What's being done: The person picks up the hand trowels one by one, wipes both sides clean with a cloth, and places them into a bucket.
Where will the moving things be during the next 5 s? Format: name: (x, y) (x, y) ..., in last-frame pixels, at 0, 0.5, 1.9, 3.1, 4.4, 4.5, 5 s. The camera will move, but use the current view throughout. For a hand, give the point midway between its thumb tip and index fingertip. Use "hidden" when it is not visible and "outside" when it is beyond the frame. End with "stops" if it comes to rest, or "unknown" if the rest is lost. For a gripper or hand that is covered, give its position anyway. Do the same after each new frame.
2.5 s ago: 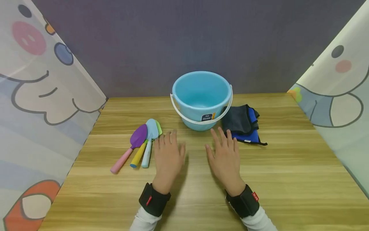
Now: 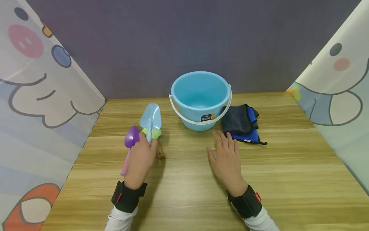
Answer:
light blue hand trowel: (150, 128) (155, 116) (195, 101) (196, 97) (192, 97) stops
dark gray and blue cloth: (240, 123) (240, 123) (240, 123) (238, 121) (252, 106) (255, 104) (257, 91)
left hand: (147, 142) (151, 134) (191, 118) (193, 115) (189, 116) stops
right hand: (212, 142) (212, 142) (227, 127) (235, 119) (256, 97) (259, 95) (260, 84)

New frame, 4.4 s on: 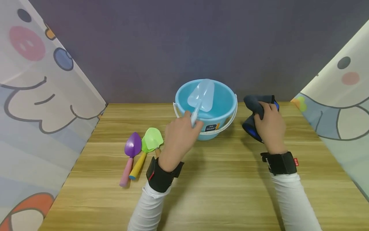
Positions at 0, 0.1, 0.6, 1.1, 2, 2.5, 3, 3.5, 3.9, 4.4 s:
light blue hand trowel: (199, 107) (199, 106) (198, 106) (199, 107) (201, 122) (206, 118) (209, 116) (212, 114) stops
dark gray and blue cloth: (258, 116) (262, 114) (266, 102) (227, 99) (216, 106) (221, 104) (228, 101) (237, 97) (245, 93) (253, 91)
left hand: (194, 125) (194, 126) (193, 125) (193, 126) (201, 130) (202, 128) (203, 128) (201, 130) (203, 125) (202, 122)
right hand: (263, 107) (266, 105) (269, 94) (228, 102) (209, 110) (215, 106) (223, 102) (231, 97) (239, 92) (248, 86)

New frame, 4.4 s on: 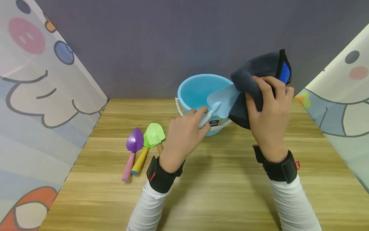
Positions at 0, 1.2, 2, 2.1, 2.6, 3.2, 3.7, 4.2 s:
light blue hand trowel: (217, 107) (204, 100) (204, 107) (205, 118) (206, 121) (207, 120) (210, 118) (215, 117)
dark gray and blue cloth: (259, 86) (262, 86) (223, 100) (223, 101) (223, 101) (225, 101) (228, 102) (235, 99)
left hand: (206, 118) (199, 110) (203, 117) (204, 121) (208, 125) stops
right hand: (254, 81) (258, 84) (218, 104) (217, 105) (214, 108) (216, 105) (221, 103) (230, 99)

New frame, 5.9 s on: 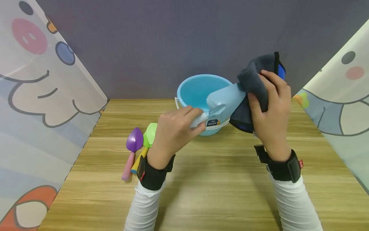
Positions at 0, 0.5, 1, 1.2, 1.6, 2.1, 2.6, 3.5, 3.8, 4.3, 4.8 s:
light blue hand trowel: (216, 109) (212, 106) (203, 97) (200, 95) (199, 92) (197, 93) hidden hidden hidden (206, 117) (209, 114)
dark gray and blue cloth: (257, 90) (260, 90) (260, 90) (260, 90) (253, 92) (219, 106) (221, 106) (224, 105) (225, 104) (228, 103) (232, 102)
left hand: (200, 119) (199, 113) (194, 107) (192, 106) (192, 105) (197, 108) (206, 113) (206, 116) (208, 117) (209, 116) (210, 119)
right hand: (256, 81) (260, 80) (260, 81) (259, 83) (250, 90) (214, 109) (213, 107) (216, 106) (218, 104) (220, 102) (225, 100)

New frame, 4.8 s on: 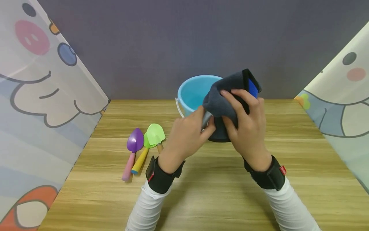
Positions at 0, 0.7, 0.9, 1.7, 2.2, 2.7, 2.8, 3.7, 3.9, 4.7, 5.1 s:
light blue hand trowel: (208, 114) (212, 110) (213, 110) (217, 104) (216, 104) (215, 103) (215, 103) (214, 102) (211, 102) (212, 102) (208, 100)
dark gray and blue cloth: (231, 102) (241, 98) (241, 97) (248, 95) (251, 94) (251, 94) (252, 94) (252, 94) (253, 94) (265, 92) (245, 102)
left hand: (209, 119) (210, 119) (210, 119) (208, 118) (206, 117) (205, 117) (205, 117) (204, 115) (203, 114) (199, 112) (196, 110)
right hand: (224, 101) (233, 95) (234, 93) (245, 91) (248, 89) (249, 89) (249, 89) (249, 89) (250, 88) (265, 88) (243, 101)

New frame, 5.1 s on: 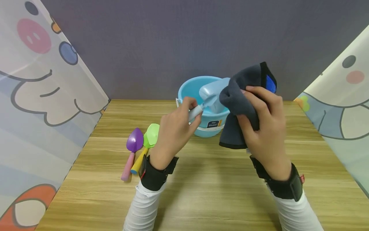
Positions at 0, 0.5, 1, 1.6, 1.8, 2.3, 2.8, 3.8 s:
light blue hand trowel: (209, 100) (206, 109) (203, 117) (210, 114) (213, 113) (218, 109) (219, 107) (230, 112)
dark gray and blue cloth: (246, 102) (224, 108) (227, 108) (231, 108) (233, 108) (241, 104) (251, 100) (271, 94)
left hand: (197, 110) (202, 113) (204, 117) (209, 118) (211, 115) (211, 114) (209, 113) (222, 120)
right hand: (243, 101) (216, 107) (219, 107) (224, 105) (227, 103) (240, 96) (250, 89) (272, 83)

